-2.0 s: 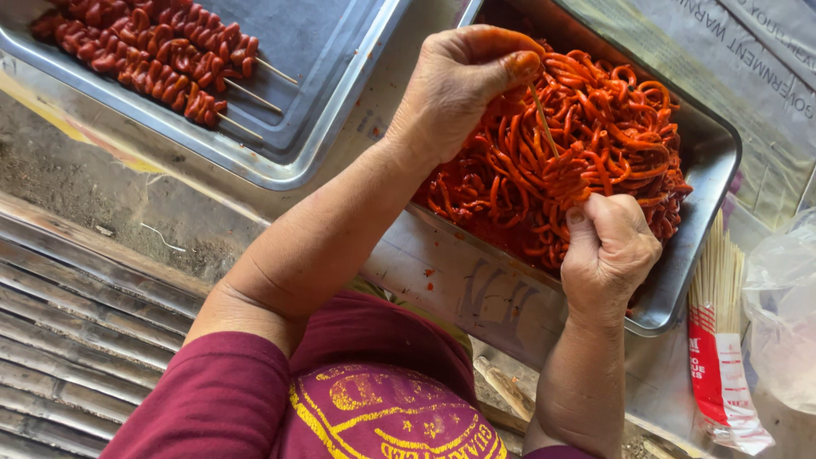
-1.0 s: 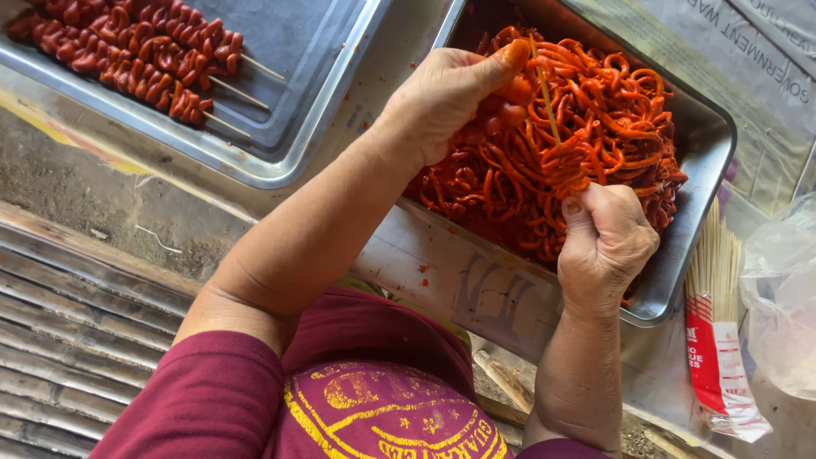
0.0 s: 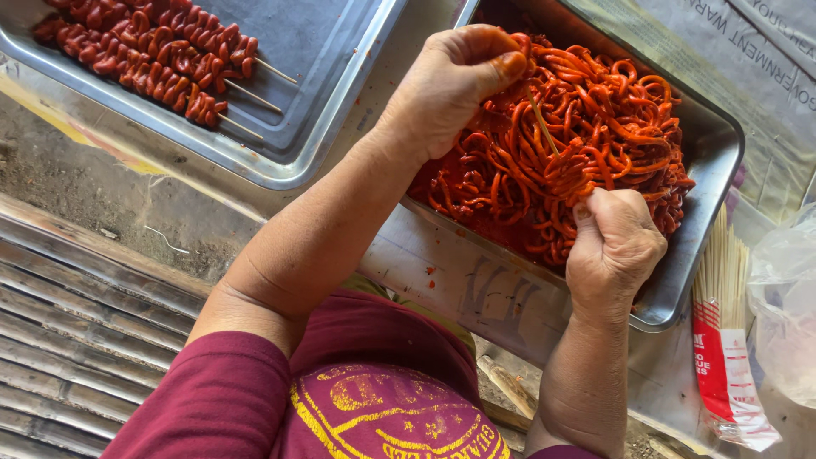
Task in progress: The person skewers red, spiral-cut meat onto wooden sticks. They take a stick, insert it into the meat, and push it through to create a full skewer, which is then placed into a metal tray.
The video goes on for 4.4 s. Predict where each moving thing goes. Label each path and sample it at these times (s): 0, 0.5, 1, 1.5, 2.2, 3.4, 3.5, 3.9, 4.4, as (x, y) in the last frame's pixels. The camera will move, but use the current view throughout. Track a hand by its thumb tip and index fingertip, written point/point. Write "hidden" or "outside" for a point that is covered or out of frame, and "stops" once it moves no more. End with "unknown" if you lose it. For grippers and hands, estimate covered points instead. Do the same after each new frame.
long red meat strand: (523, 66) (523, 71) (514, 70) (520, 82) (540, 65) (519, 69) (524, 67) (516, 71) (515, 72)
left hand: (522, 55)/(527, 53) (514, 58)/(520, 49) (508, 47)/(511, 32) (519, 71)/(519, 54) (523, 83)/(530, 29) (503, 46)/(514, 35) (503, 45)/(514, 36) (500, 35)/(509, 37) (510, 43)/(516, 44)
right hand: (575, 197)/(586, 198) (574, 201)/(582, 207) (571, 199)/(577, 205) (566, 199)/(572, 202) (578, 200)/(584, 208) (569, 203)/(575, 208) (569, 201)/(575, 207) (566, 203)/(573, 209) (564, 201)/(568, 205)

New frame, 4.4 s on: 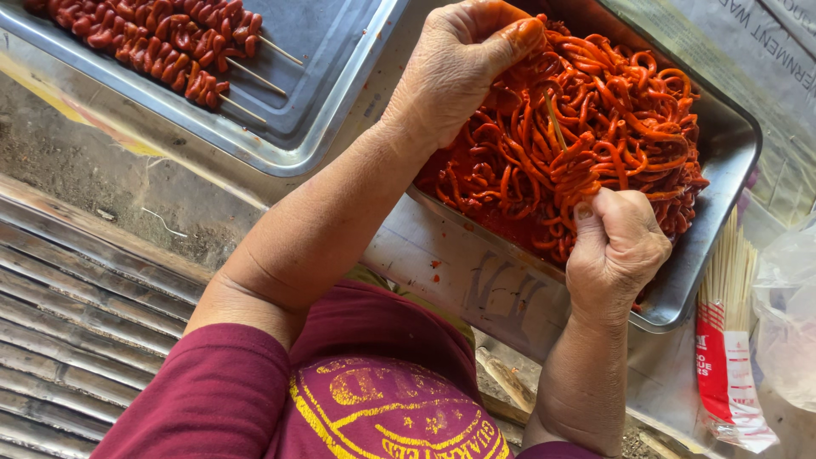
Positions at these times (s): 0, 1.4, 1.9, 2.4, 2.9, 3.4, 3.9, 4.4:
wooden skewer with red meat: (570, 166) (569, 151) (570, 148) (568, 152) (571, 157) (581, 156) (601, 158) (650, 149)
long red meat strand: (541, 59) (566, 120) (576, 116) (576, 123) (581, 144) (582, 139) (570, 137) hidden
left hand: (537, 26)/(543, 27) (571, 101)/(575, 101) (576, 135)/(584, 111) (575, 115)/(582, 119) (573, 158)/(586, 137) (551, 149)/(574, 133) (548, 135)/(560, 132) (477, 75)/(487, 71)
right hand: (581, 198)/(585, 202) (576, 197)/(587, 201) (572, 197)/(583, 206) (568, 200)/(578, 210) (572, 204)/(581, 202) (583, 204)/(589, 218) (588, 205)/(592, 203) (629, 196)/(628, 204)

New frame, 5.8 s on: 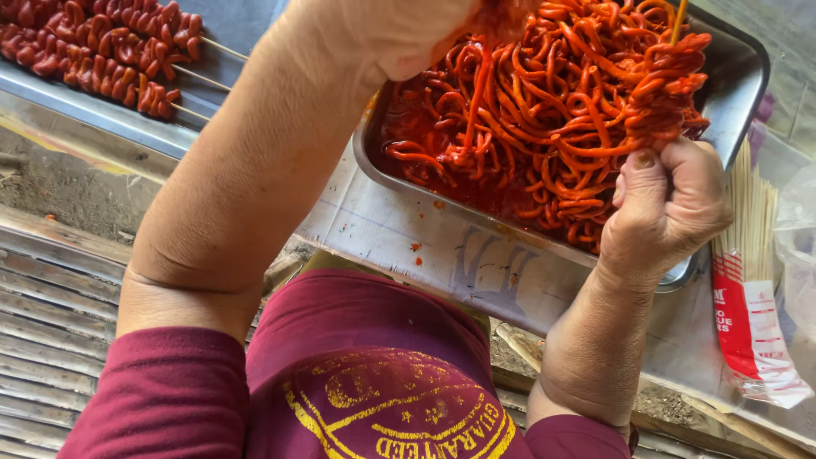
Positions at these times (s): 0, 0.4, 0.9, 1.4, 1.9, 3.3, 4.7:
wooden skewer with red meat: (664, 84) (669, 86) (571, 97) (534, 106) (535, 111) (538, 106) (530, 109)
right hand: (645, 147)/(635, 162) (649, 146)/(639, 161) (573, 152)/(582, 156) (548, 152)/(561, 156) (550, 153)/(562, 159) (552, 147)/(565, 156) (549, 152)/(558, 159)

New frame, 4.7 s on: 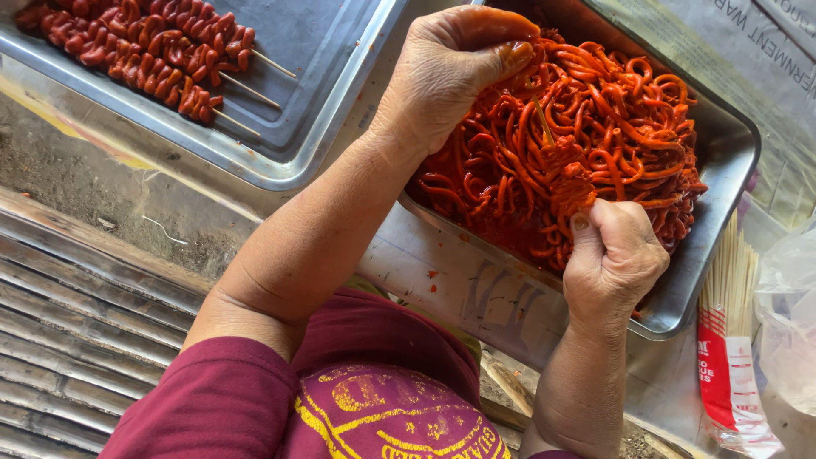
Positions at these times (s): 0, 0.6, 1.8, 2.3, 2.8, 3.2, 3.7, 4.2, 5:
wooden skewer with red meat: (565, 168) (579, 163) (569, 167) (577, 165) (565, 170) (563, 168) (561, 169) (558, 167) (700, 156)
long red meat strand: (532, 69) (547, 66) (539, 69) (546, 68) (526, 75) (526, 75) (526, 77) (529, 82) (641, 94)
left hand: (529, 51)/(533, 28) (538, 48)/(522, 70) (522, 38)/(528, 24) (531, 40)/(542, 8) (516, 44)/(522, 29) (521, 49)/(524, 27) (524, 49)/(522, 30) (530, 52)/(526, 35) (550, 152)/(557, 142)
right hand: (578, 209)/(587, 216) (581, 202)/(591, 213) (579, 204)/(590, 215) (582, 205)/(593, 215) (581, 206)/(590, 214) (580, 205)/(587, 213) (575, 204)/(584, 215) (573, 203)/(581, 213) (672, 206)/(671, 223)

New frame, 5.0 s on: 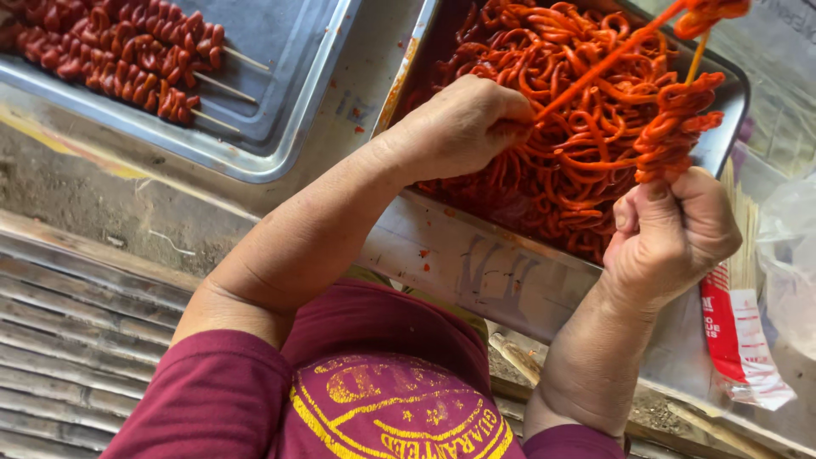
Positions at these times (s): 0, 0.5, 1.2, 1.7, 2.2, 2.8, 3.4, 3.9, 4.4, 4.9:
wooden skewer with red meat: (676, 117) (755, 99) (585, 124) (584, 126) (584, 129) (585, 122) (575, 130) (579, 127) (573, 131) (581, 126)
long red meat strand: (609, 61) (580, 45) (539, 22) (531, 15) (535, 22) (542, 35) (525, 33) (539, 36) (546, 64) (533, 33)
right hand: (652, 172)/(654, 190) (729, 165)/(722, 184) (598, 163)/(610, 171) (594, 166)/(605, 171) (595, 164)/(608, 170) (594, 167)/(608, 176) (589, 163)/(603, 172) (589, 163)/(603, 171) (583, 166)/(595, 175) (589, 168)/(601, 176)

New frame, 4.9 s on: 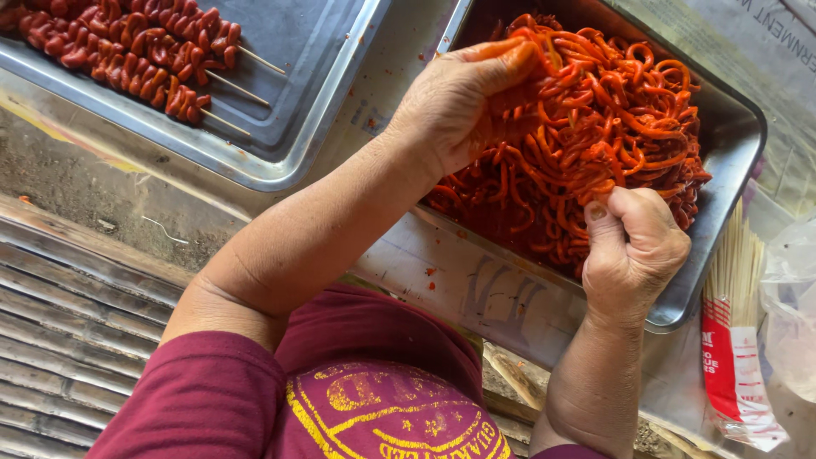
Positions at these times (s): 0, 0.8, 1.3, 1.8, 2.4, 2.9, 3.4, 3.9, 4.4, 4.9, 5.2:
wooden skewer with red meat: (587, 156) (578, 155) (585, 153) (566, 156) (563, 160) (578, 156) (570, 156) (568, 158) (581, 153) (569, 156) (565, 158)
long red meat strand: (546, 61) (537, 63) (549, 66) (527, 63) (525, 70) (529, 71) (527, 60) (530, 65) (547, 71) (521, 65) (520, 65)
left hand: (526, 51)/(544, 45) (524, 41)/(535, 50) (530, 37)/(545, 23) (514, 39)/(517, 19) (527, 54)/(529, 43) (521, 48)/(516, 90) (512, 30)/(522, 31) (516, 42)/(524, 34) (532, 55)/(542, 39) (508, 47)/(521, 37) (509, 41)/(517, 32)

